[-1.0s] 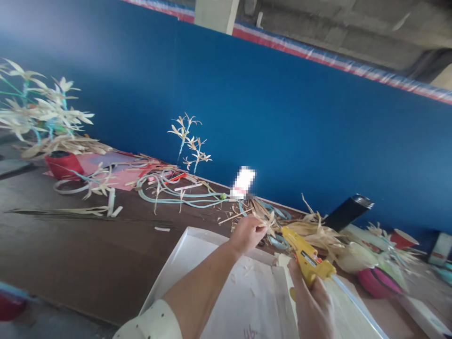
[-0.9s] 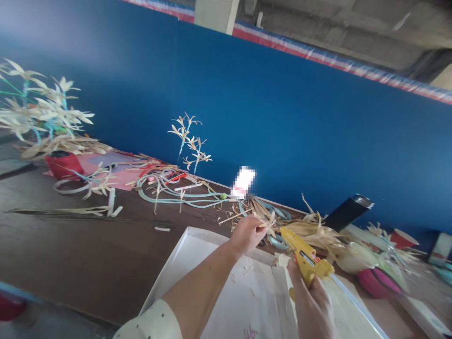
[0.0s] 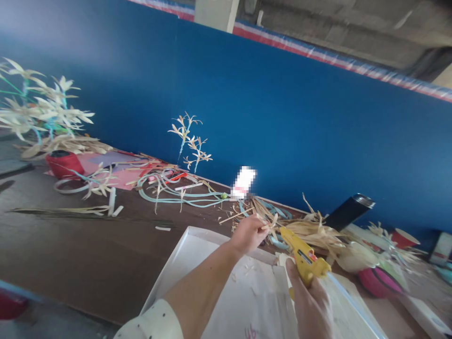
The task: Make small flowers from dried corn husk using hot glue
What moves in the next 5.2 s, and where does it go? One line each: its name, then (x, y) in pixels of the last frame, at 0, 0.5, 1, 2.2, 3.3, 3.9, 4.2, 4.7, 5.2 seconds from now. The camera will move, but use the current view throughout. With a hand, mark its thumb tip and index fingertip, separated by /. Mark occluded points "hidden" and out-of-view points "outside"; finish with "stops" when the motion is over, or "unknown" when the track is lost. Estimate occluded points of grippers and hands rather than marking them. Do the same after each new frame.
yellow hot glue gun: (302, 256) (305, 255) (336, 270) (340, 297) (341, 292) stops
small corn husk flower: (271, 226) (273, 226) (272, 226) (270, 229) (256, 214) (260, 215) (256, 212) (255, 211) (256, 215)
left hand: (267, 230)/(266, 238) (267, 231)/(271, 231) (266, 228)/(269, 235) (269, 230)/(268, 239) (259, 215)/(255, 226) (261, 217)/(261, 223) (257, 214)/(257, 219) (254, 212)/(255, 219) (254, 213)/(258, 220)
right hand: (288, 256)/(289, 270) (292, 254)/(291, 263) (324, 270)/(314, 270) (347, 302)/(350, 316) (260, 217)/(258, 216) (267, 216)/(265, 219) (272, 216)/(271, 219) (262, 219)/(260, 221) (264, 221)/(260, 217)

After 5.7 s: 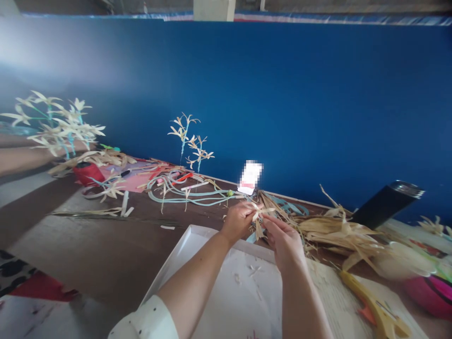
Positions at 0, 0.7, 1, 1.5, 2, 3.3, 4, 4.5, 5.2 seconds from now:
left hand: (258, 211)/(261, 220) (258, 212)/(264, 216) (257, 212)/(262, 218) (258, 215)/(264, 211) (260, 216)/(264, 211) (259, 216)/(263, 214) (260, 211)/(263, 208) (256, 211)/(257, 210) (254, 209)/(255, 213)
right hand: (264, 219)/(262, 215) (262, 219)/(262, 215) (261, 219)/(262, 215) (262, 220)/(261, 216) (262, 220)/(261, 219) (263, 220)/(262, 218) (264, 215)/(265, 213) (260, 231)/(260, 235) (265, 219)/(266, 221)

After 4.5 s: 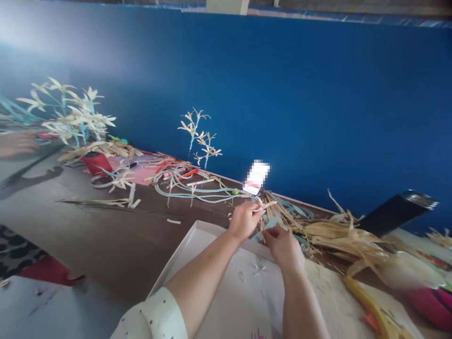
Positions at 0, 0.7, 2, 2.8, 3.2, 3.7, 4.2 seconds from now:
left hand: (264, 211)/(265, 210) (262, 209)/(262, 213) (266, 211)/(267, 219) (264, 213)/(266, 223) stops
right hand: (266, 232)/(266, 235) (274, 220)/(274, 222) (278, 215)/(279, 218) (274, 212)/(274, 217) (274, 214)/(274, 217) (272, 213)/(274, 215) (269, 214)/(274, 213)

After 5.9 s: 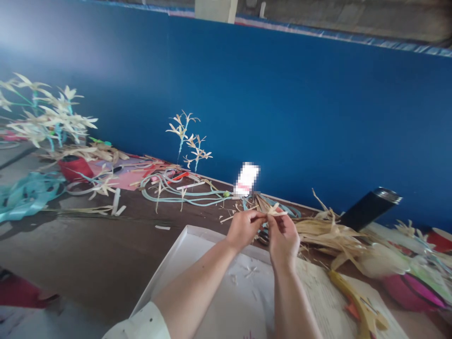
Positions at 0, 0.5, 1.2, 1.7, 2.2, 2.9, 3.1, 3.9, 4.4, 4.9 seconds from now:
small corn husk flower: (273, 212) (268, 211) (277, 213) (277, 213) (275, 214) (267, 213) (266, 214) (259, 215) stops
left hand: (265, 218)/(270, 215) (261, 217)/(268, 216) (268, 221)/(273, 218) (266, 214)/(270, 216) (266, 216)/(263, 219) (258, 214)/(257, 215) (257, 214)/(255, 216) (254, 217)/(253, 215) (257, 217)/(256, 209) (257, 216)/(255, 209)
right hand: (270, 215)/(275, 208) (265, 214)/(272, 206) (274, 214)/(278, 207) (274, 216)/(275, 210) (272, 217)/(272, 210) (265, 217)/(268, 209) (263, 218)/(267, 209) (259, 221)/(261, 213) (259, 221)/(260, 214) (258, 221)/(260, 220)

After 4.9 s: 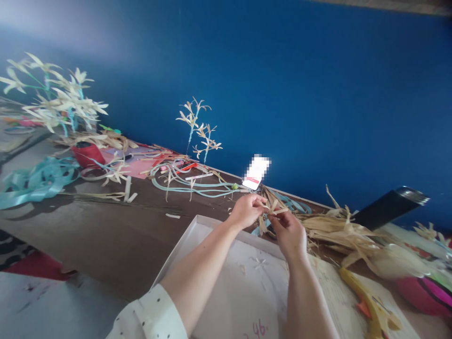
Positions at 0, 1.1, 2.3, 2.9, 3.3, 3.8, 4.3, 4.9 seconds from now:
small corn husk flower: (270, 209) (275, 209) stops
left hand: (269, 209)/(266, 203) (270, 208)/(271, 209) (271, 207)/(271, 208) (269, 206)/(270, 208) (270, 207)/(271, 208) (271, 204)/(273, 208) (278, 206)/(273, 213) (273, 208)/(270, 213)
right hand: (269, 215)/(271, 214) (271, 213)/(273, 215) (272, 211)/(273, 216) (271, 212)/(270, 213) (271, 212)/(271, 213) (281, 212)/(279, 212) (279, 212)/(277, 211) (275, 211)/(274, 213)

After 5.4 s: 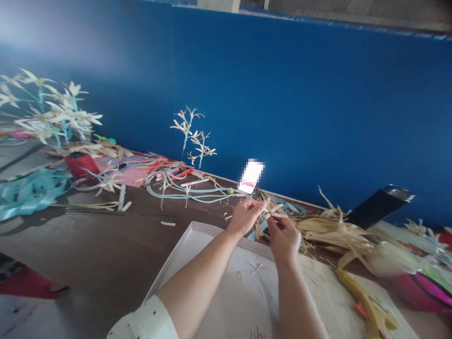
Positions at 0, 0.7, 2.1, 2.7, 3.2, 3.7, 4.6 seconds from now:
small corn husk flower: (270, 210) (265, 210) (273, 208) (273, 210) (269, 209) (266, 209) (256, 202)
left hand: (265, 203)/(263, 210) (262, 206)/(262, 210) (270, 207)/(267, 204) (267, 215)/(271, 213) (266, 215)/(267, 213) (261, 211)/(263, 210) (256, 209)/(257, 208)
right hand: (269, 214)/(269, 216) (266, 216)/(264, 214) (269, 213)/(272, 217) (270, 214)/(271, 216) (268, 220)/(266, 214) (267, 218)/(267, 211) (288, 224)/(286, 225)

